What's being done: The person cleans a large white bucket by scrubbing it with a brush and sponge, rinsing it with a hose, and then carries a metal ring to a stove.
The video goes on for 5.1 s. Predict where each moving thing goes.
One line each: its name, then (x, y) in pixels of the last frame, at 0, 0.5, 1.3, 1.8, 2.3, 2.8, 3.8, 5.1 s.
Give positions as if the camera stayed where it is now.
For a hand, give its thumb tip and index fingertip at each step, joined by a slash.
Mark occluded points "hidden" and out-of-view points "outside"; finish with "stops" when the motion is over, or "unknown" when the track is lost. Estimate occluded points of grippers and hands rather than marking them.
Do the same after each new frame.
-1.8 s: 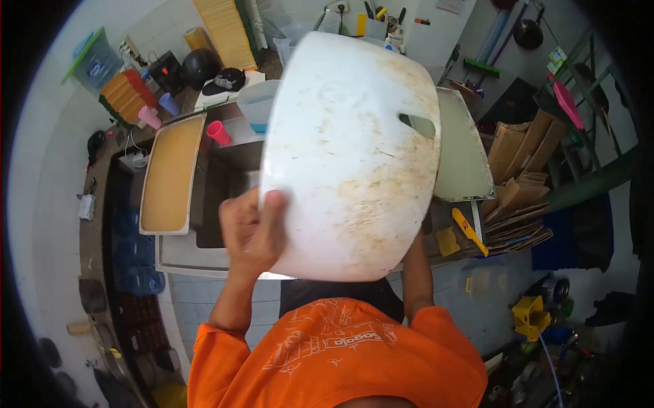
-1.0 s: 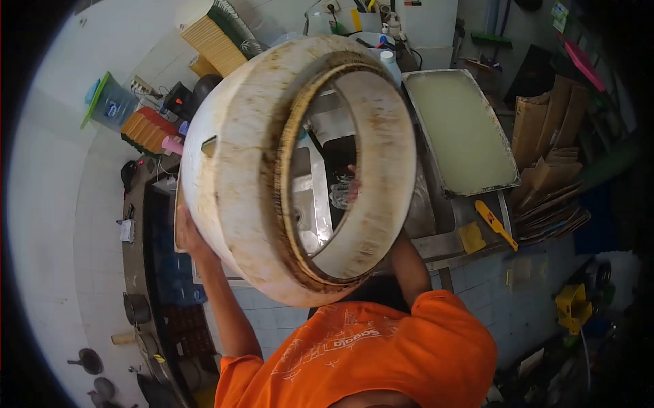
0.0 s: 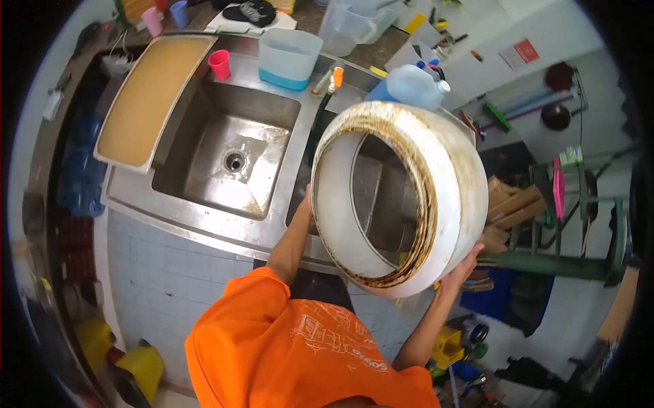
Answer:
large stained white bucket: (399, 199) (393, 181) (381, 172) (393, 178) (397, 183) (406, 197) (386, 184) (387, 176)
left hand: (323, 177)/(339, 182) (313, 165)/(327, 169) (327, 150)/(324, 151) (330, 156)/(343, 164) (334, 173)/(344, 175) (337, 172)/(349, 175) (319, 173)/(327, 174) (336, 164)/(346, 169)
right hand: (481, 245)/(466, 232) (467, 221)/(451, 216) (444, 206)/(435, 205) (465, 221)/(453, 217) (478, 217)/(465, 213) (462, 272)/(457, 258) (451, 235)/(443, 225) (429, 211)/(418, 204)

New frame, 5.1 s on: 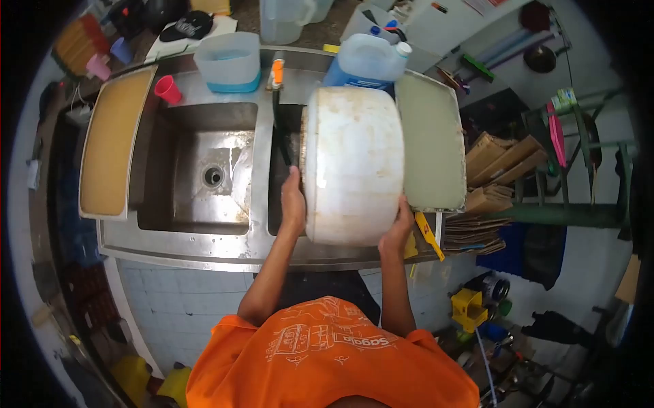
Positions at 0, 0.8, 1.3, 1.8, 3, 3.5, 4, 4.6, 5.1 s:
large stained white bucket: (353, 166) (343, 171) (343, 171) (338, 168) (360, 168) (366, 171) (356, 171) (359, 171) (374, 172)
left hand: (294, 167)/(309, 167) (294, 163)/(307, 161) (296, 162)/(307, 158) (293, 158)/(304, 155) (294, 198)/(305, 185) (308, 175)/(316, 163) (310, 169)/(324, 167) (319, 144)/(330, 148) (317, 165)/(328, 165)
right hand: (407, 197)/(394, 189) (433, 149)/(425, 150) (433, 144)/(428, 145) (438, 117)/(423, 114) (409, 186)/(401, 182) (416, 202)/(406, 209) (441, 132)/(427, 134) (437, 130)/(423, 131) (418, 158)/(408, 168)

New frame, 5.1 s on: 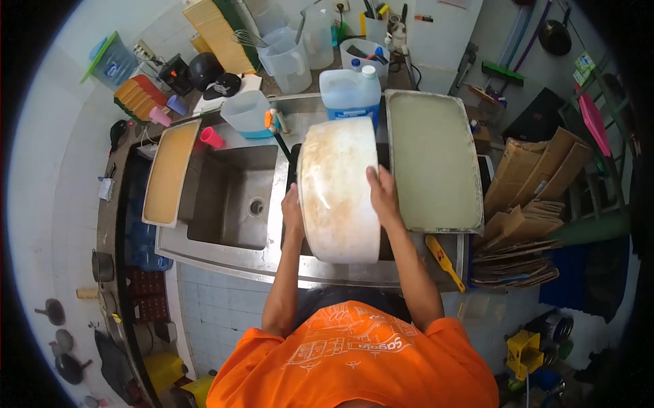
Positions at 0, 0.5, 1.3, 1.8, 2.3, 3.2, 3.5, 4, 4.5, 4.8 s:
large stained white bucket: (339, 190) (330, 190) (334, 194) (334, 191) (340, 189) (353, 194) (352, 194) (348, 194) stops
left hand: (293, 188)/(309, 188) (277, 201)/(297, 195) (286, 199)/(304, 195) (288, 192)/(307, 189) (288, 211)/(308, 207) (305, 179)/(322, 183) stops
right hand: (369, 169)/(370, 182) (368, 236)/(367, 242) (412, 141)/(409, 142) (397, 120)/(385, 122) (375, 187)/(375, 203) (426, 160)/(418, 164) (410, 135)/(397, 136) (414, 135)/(403, 137) (430, 169)/(426, 172) (391, 145)/(380, 150)

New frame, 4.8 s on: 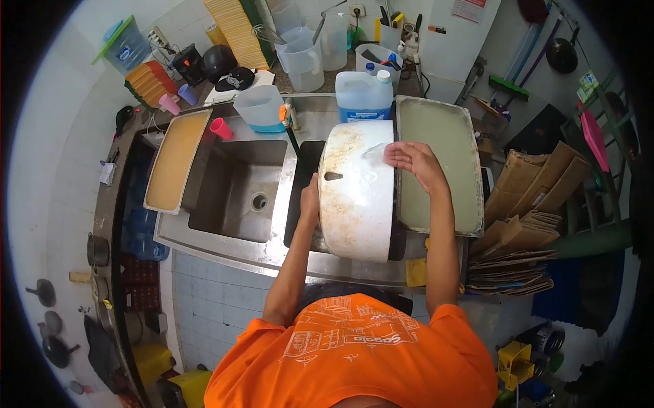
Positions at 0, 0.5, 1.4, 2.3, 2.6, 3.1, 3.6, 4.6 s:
large stained white bucket: (356, 190) (356, 192) (350, 189) (344, 188) (343, 189) (342, 194) (292, 209) (240, 263)
left hand: (316, 174)/(329, 182) (314, 175)/(326, 181) (295, 216)/(308, 228) (297, 193)/(317, 195) (298, 193)/(318, 195) (310, 220)/(319, 233) (262, 264)/(270, 249) (195, 255)/(202, 241)
right hand: (404, 145)/(393, 149) (429, 168)/(421, 172) (383, 243)/(380, 236) (404, 137)/(395, 144) (379, 165)/(379, 170) (406, 190)/(396, 205) (346, 251)/(346, 270) (228, 308)/(244, 323)

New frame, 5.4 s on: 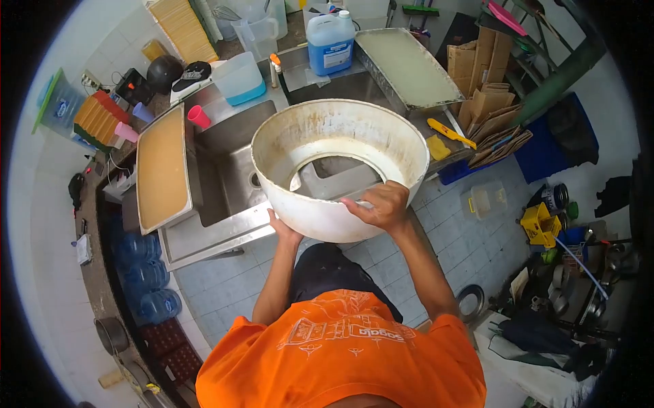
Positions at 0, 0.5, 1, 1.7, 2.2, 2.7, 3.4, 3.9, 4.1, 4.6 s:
large stained white bucket: (339, 170) (344, 106) (375, 113) (402, 131) (417, 137) (490, 207) (422, 307) (385, 329) (371, 334) (355, 351)
orange tap handle: (275, 60) (275, 60) (275, 60) (275, 60) (275, 60) (275, 60) (275, 60) (275, 60) (279, 60) (301, 60)
left hand: (267, 206)/(288, 192) (256, 111)/(295, 102) (392, 60)/(412, 67) (410, 71)/(420, 80) (400, 60)/(411, 72) (445, 130)/(475, 152) (304, 99)/(301, 90) (273, 64)/(279, 57) (278, 61)/(280, 56) (311, 61)/(309, 55)
right hand: (347, 198)/(373, 209) (420, 118)/(418, 142) (393, 177)/(391, 178) (412, 184)/(402, 179) (443, 190)/(424, 183) (529, 298)/(522, 275) (434, 307)/(432, 321) (377, 348)/(362, 354) (357, 354)/(339, 357) (348, 358)/(331, 355)

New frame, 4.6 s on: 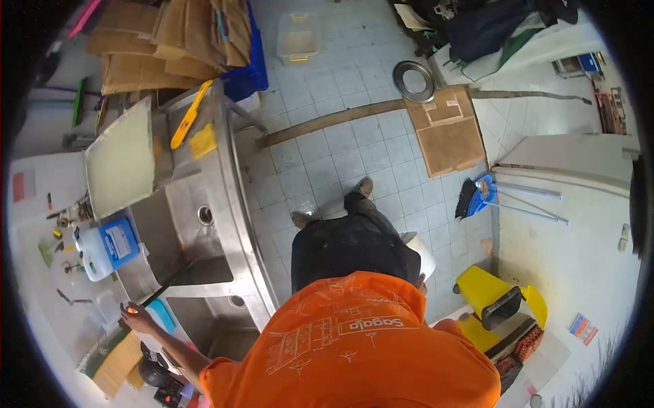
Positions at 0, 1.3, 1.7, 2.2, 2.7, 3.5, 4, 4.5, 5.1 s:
large stained white bucket: (419, 257) (451, 199) (399, 180) (441, 200) (501, 192) (546, 156) hidden hidden hidden
flat metal ring: (414, 81) (414, 81) (415, 83) (423, 79) (517, 121) (565, 94) (572, 84) (570, 66) (560, 33)
left hand: (129, 299)/(124, 299) (430, 105)/(428, 106) (403, 95)/(400, 96) (412, 76)/(407, 75) (506, 101)/(503, 100) (563, 84)/(562, 83) (571, 73)/(571, 72) (570, 60)/(570, 60) (560, 30)/(560, 29)
right hand: (423, 269)/(415, 280) (455, 204)/(448, 212) (435, 205)/(425, 214) (455, 211)/(443, 215) (513, 190)/(500, 192) (559, 172)/(550, 176) (575, 150)/(568, 154) (582, 123)/(577, 129) (577, 89)/(576, 96)

